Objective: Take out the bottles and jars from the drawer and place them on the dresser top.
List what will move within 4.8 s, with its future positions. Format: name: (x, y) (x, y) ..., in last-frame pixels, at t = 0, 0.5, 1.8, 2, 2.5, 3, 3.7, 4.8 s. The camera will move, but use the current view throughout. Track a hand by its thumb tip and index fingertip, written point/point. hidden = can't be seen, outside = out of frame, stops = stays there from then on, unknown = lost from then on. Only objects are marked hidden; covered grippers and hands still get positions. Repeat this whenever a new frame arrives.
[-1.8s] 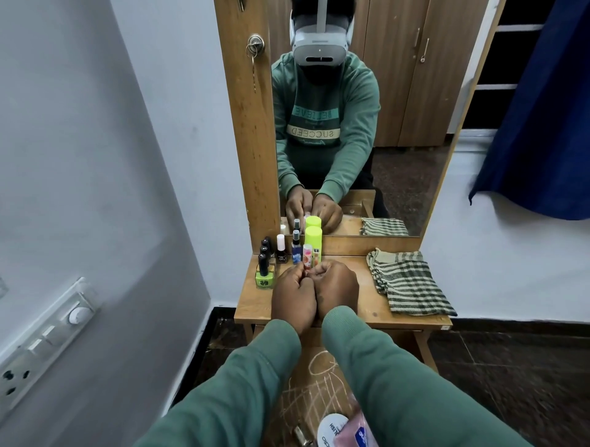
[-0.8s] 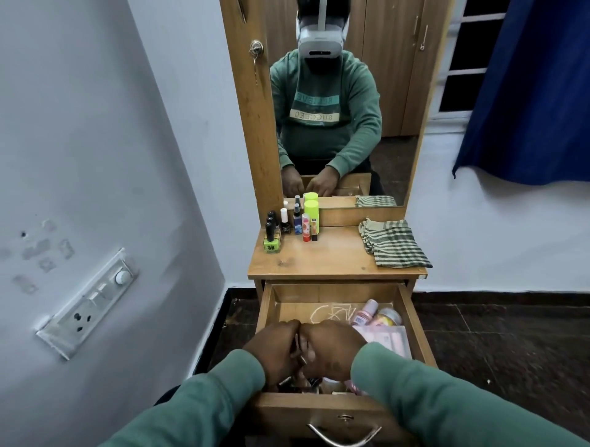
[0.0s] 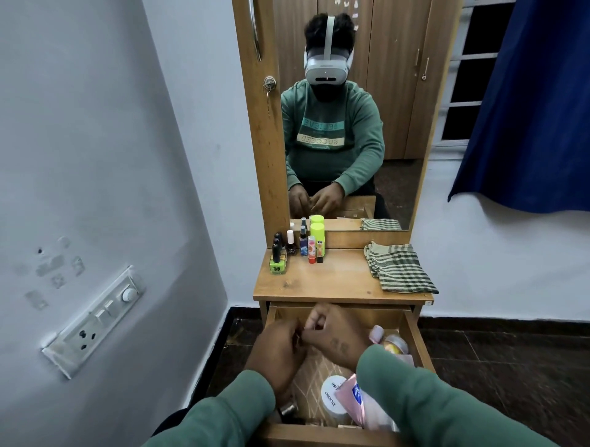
black-capped glitter nail polish bottle: (302, 308) (302, 268) (290, 252) stops
nail polish bottle with white-labelled cap: (288, 409) (288, 409) (288, 409) (288, 409) (288, 409) (289, 385) (291, 350) (289, 255)
left hand: (305, 345)/(304, 341) (299, 278)/(303, 272) (286, 276)/(291, 257) (286, 276)/(293, 258) (292, 324)/(302, 321) (284, 390)/(279, 379) (304, 361)/(297, 351) (288, 281)/(292, 264)
right hand: (303, 335)/(311, 334) (296, 278)/(301, 264) (299, 262)/(297, 263) (299, 263)/(298, 260) (303, 310)/(299, 312) (301, 407)/(302, 392) (302, 373)/(296, 357) (296, 269)/(295, 271)

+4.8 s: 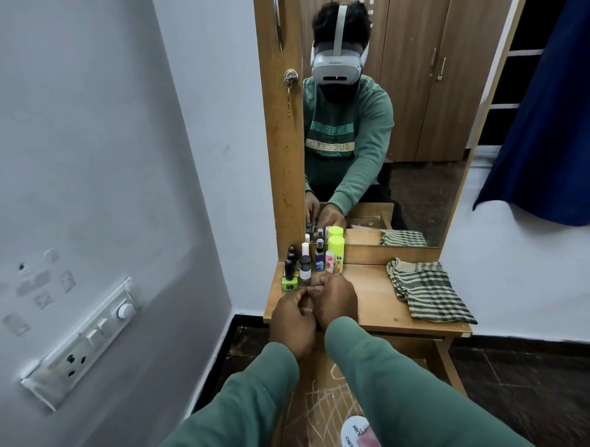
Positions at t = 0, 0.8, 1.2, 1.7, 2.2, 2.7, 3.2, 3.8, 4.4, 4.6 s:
slim brownish nail polish bottle: outside outside outside outside (332, 303) (321, 276) stops
left hand: (304, 303)/(308, 283) (326, 400)/(324, 400) outside outside/(313, 437) (326, 317)/(327, 298) (322, 319)/(314, 286) (329, 316)/(318, 282) (332, 360)/(332, 320) outside/(343, 407) outside/(342, 407)
right hand: (312, 287)/(311, 289) (338, 392)/(336, 395) outside outside/(329, 440) (325, 316)/(330, 314) (321, 291)/(326, 291) (323, 284)/(329, 290) (339, 326)/(340, 330) outside/(364, 415) outside/(362, 408)

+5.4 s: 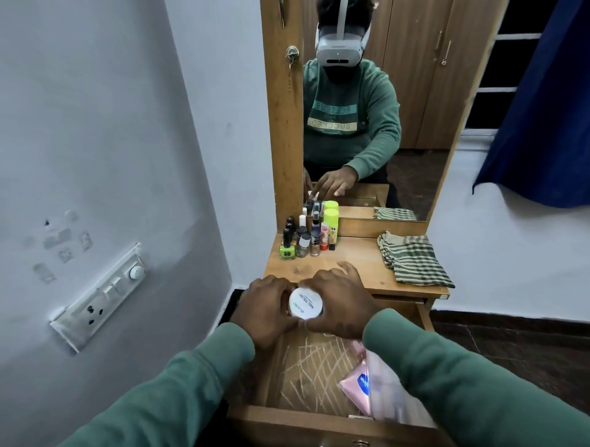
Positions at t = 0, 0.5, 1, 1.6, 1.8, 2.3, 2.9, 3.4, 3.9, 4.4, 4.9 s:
round white cream jar: (305, 303) (289, 271) stops
clear flat box of pink cosmetics: (395, 394) (395, 394) (395, 394) (395, 394) (394, 387) (399, 387) (367, 265) (357, 263) (358, 262) (365, 266) (365, 266)
left hand: (303, 319)/(295, 292) (285, 280)/(279, 259) (280, 278)/(273, 255) (363, 364)/(364, 359) (371, 375)/(364, 366) (371, 382)/(367, 375) (342, 273)/(345, 257) (335, 273)/(331, 258) (334, 277)/(333, 265) (372, 365)/(358, 343) (374, 378)/(360, 368)
right hand: (295, 320)/(299, 283) (282, 283)/(292, 259) (290, 283)/(298, 255) (410, 344)/(404, 341) (406, 350)/(396, 341) (406, 363)/(397, 345) (384, 271)/(380, 259) (371, 283)/(366, 275) (368, 291)/(366, 278) (398, 331)/(398, 324) (391, 343)/(393, 330)

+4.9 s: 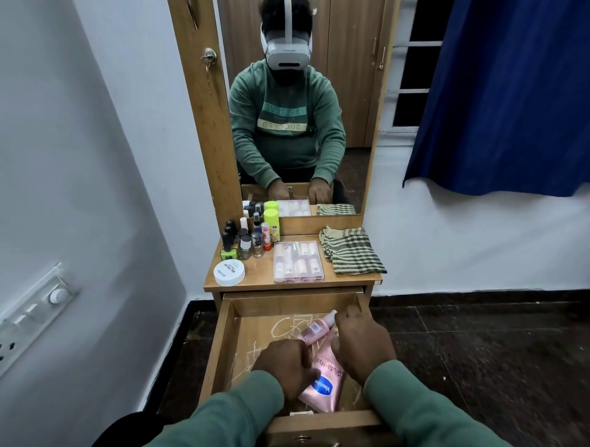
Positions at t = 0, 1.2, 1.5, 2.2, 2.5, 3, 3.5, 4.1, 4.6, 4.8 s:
small pink bottle: (318, 328) (294, 302) (285, 252) stops
pink Vaseline lotion tube: (326, 373) (326, 373) (326, 373) (326, 373) (326, 373) (324, 366) (326, 352) (320, 264) (307, 254) (305, 252)
left hand: (318, 369)/(306, 362) (303, 316)/(287, 307) (293, 266)/(278, 259) (298, 273)/(276, 258) (323, 352)/(310, 324) (312, 391)/(306, 352) (302, 382)/(306, 368) (313, 286)/(309, 286) (309, 299)/(303, 288) (308, 303)/(304, 293)
right hand: (332, 333)/(335, 320) (294, 296)/(291, 279) (286, 250)/(280, 230) (295, 241)/(296, 228) (334, 289)/(331, 289) (330, 323)/(335, 317) (328, 316)/(320, 288) (310, 244)/(317, 222) (302, 234)/(310, 223) (301, 232)/(314, 227)

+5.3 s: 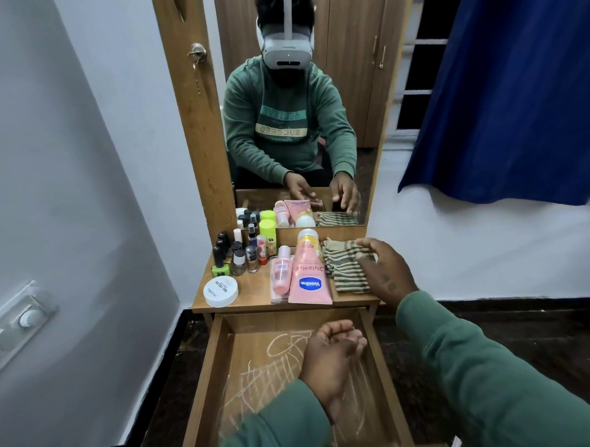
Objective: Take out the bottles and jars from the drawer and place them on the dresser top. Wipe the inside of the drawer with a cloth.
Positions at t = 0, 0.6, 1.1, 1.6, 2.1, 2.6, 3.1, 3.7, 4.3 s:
green checkered cloth: (348, 265) (371, 271) (389, 329) (337, 359) (311, 350) (269, 343) (218, 346) (276, 345) (300, 340)
left hand: (355, 344)/(354, 329) (364, 332)/(356, 311) (365, 356)/(359, 323) (317, 392)/(330, 365) (214, 374)/(214, 354) (214, 377)/(211, 357) (205, 378)/(210, 359) (206, 375)/(210, 360) (208, 374)/(210, 357)
right hand: (359, 253)/(357, 242) (361, 307)/(353, 274) (375, 331)/(364, 318) (351, 338)/(347, 335) (328, 362)/(322, 350) (292, 354)/(281, 336) (240, 355)/(227, 343) (298, 345)/(284, 337) (323, 344)/(319, 340)

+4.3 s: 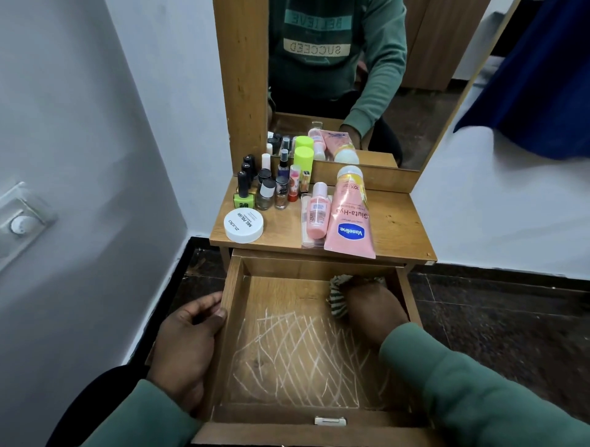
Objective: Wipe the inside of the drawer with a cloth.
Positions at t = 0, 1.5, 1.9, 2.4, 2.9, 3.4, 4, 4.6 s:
green checkered cloth: (342, 294) (346, 296) (353, 302) (307, 296) (257, 312) (246, 369) (324, 375) (246, 329)
right hand: (351, 297)/(344, 291) (351, 298)/(350, 284) (360, 306)/(359, 292) (318, 305)/(308, 287) (269, 321)/(251, 328) (260, 380)/(229, 386) (320, 376)/(315, 378) (256, 328)/(234, 318)

